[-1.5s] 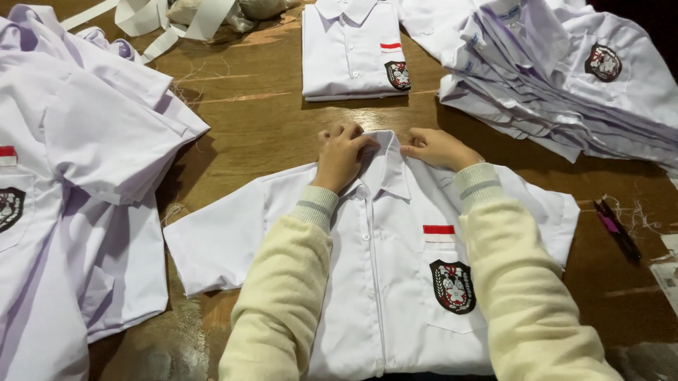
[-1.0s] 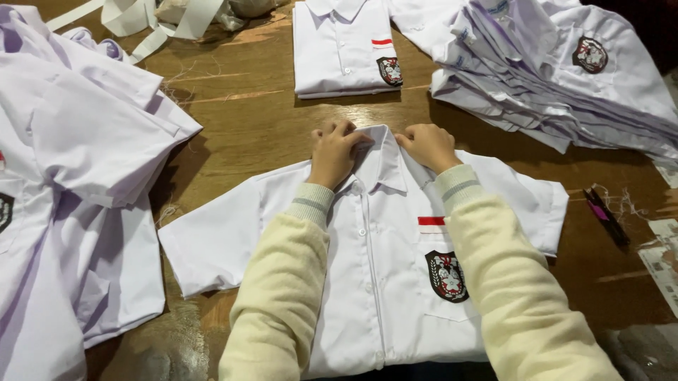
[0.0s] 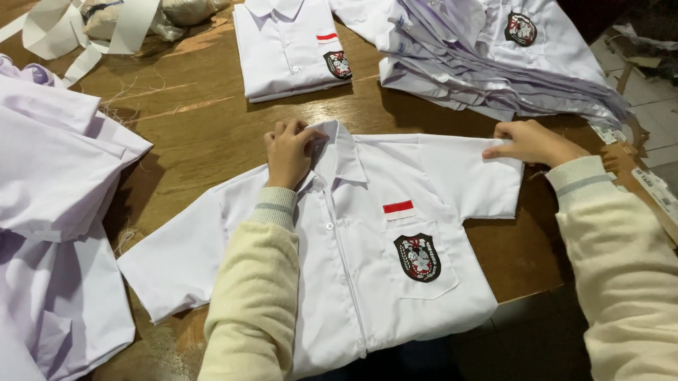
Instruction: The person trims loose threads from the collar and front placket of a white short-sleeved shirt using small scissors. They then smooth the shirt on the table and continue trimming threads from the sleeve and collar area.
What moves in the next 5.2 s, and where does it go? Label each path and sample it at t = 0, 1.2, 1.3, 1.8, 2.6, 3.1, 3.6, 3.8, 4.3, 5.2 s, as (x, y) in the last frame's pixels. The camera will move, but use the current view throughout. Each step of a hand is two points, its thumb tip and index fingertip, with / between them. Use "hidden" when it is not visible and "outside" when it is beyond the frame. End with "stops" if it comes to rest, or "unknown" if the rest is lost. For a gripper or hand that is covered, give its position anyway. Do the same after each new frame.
white short-sleeved uniform shirt: (337, 239) (340, 251) (340, 250) (339, 249) (338, 245) (337, 254) (339, 249) stops
left hand: (311, 141)/(324, 138) (317, 145)/(312, 149) (310, 183)/(300, 184) (308, 194)/(309, 187) (318, 200)/(313, 180) (269, 179)/(273, 180) (269, 174)/(260, 157) (276, 166)/(270, 156) (271, 159)/(269, 158) (248, 165)/(220, 144)
right hand: (483, 155)/(503, 148) (327, 198)/(343, 191) (320, 193)/(341, 187) (332, 191)/(332, 175) (323, 201)/(325, 175) (305, 159)/(314, 163) (304, 164)/(304, 158) stops

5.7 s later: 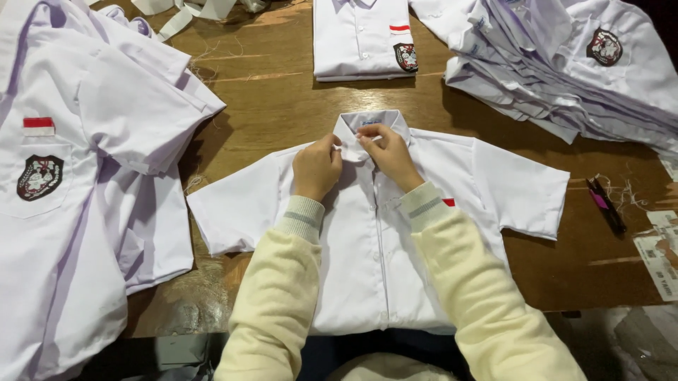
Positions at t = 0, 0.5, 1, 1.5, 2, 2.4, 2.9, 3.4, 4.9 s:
left hand: (334, 154)/(338, 147) (355, 163)/(355, 164) (371, 173)/(372, 163) (370, 171)/(372, 162) (373, 166)/(365, 163) (375, 166)/(366, 162) (369, 171)/(368, 163) (374, 168)/(367, 155) (373, 171)/(371, 157)
right hand: (362, 136)/(362, 128) (374, 176)/(389, 182) (392, 168)/(393, 160) (385, 163)/(389, 168) (383, 168)/(381, 172) (378, 172)/(380, 178) (378, 171)/(382, 178) (382, 169)/(380, 174) (374, 171)/(389, 175)

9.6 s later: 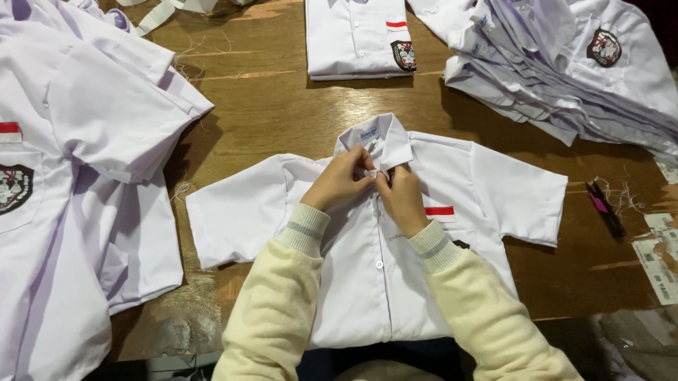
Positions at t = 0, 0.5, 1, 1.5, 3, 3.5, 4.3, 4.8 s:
left hand: (376, 181)/(369, 167) (376, 184)/(373, 166) (381, 184)/(378, 166) (386, 181)/(377, 178) (375, 171)/(368, 156) stops
right hand: (379, 174)/(389, 175) (377, 173)/(386, 174) (383, 163)/(387, 182) (387, 163)/(394, 178) (384, 168)/(388, 179) (381, 169)/(382, 179) (381, 167)/(382, 175) (378, 163)/(377, 168)

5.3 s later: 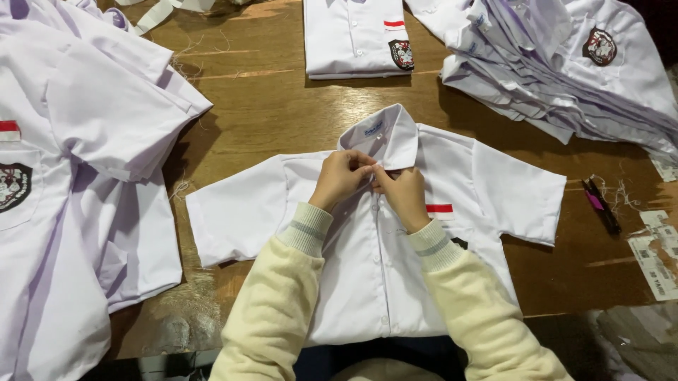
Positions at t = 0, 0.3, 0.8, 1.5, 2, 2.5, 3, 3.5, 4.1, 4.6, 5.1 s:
left hand: (373, 168)/(374, 161) (372, 167)/(373, 161) (370, 166)/(372, 161) (366, 169)/(371, 163) (366, 168)/(370, 164) (366, 170)/(368, 165) (368, 171)/(360, 158) (367, 172)/(361, 161) (366, 167)/(363, 158) (371, 175)/(373, 160) (375, 180)/(370, 166)
right hand: (365, 165)/(377, 175) (362, 165)/(376, 179) (367, 164)/(375, 172) (369, 167)/(379, 179) (372, 175)/(376, 178) (366, 173)/(380, 186) (370, 171)/(378, 181) (369, 175)/(378, 179) (375, 168)/(379, 174) (378, 166)/(383, 167) (384, 168)/(389, 171)

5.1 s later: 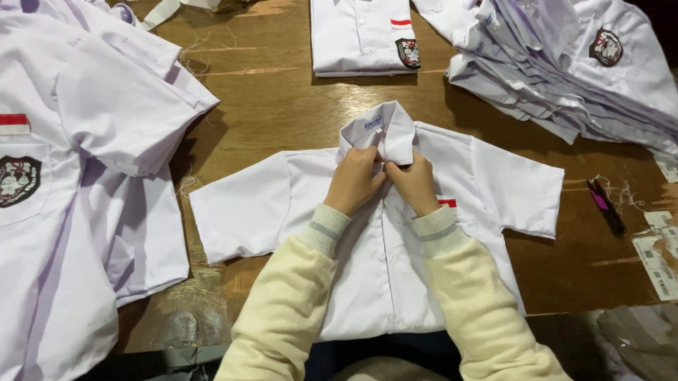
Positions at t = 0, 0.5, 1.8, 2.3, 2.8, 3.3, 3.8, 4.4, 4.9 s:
left hand: (383, 175)/(378, 161) (381, 167)/(378, 160) (380, 167)/(376, 162) (376, 164)/(374, 159) stops
right hand: (392, 164)/(396, 167) (395, 172)/(387, 159) (382, 165)/(392, 149) (382, 167)/(393, 147) (381, 161)/(391, 145) (379, 166)/(388, 154) (379, 163)/(389, 155) (392, 155)/(390, 158) (400, 154)/(399, 162)

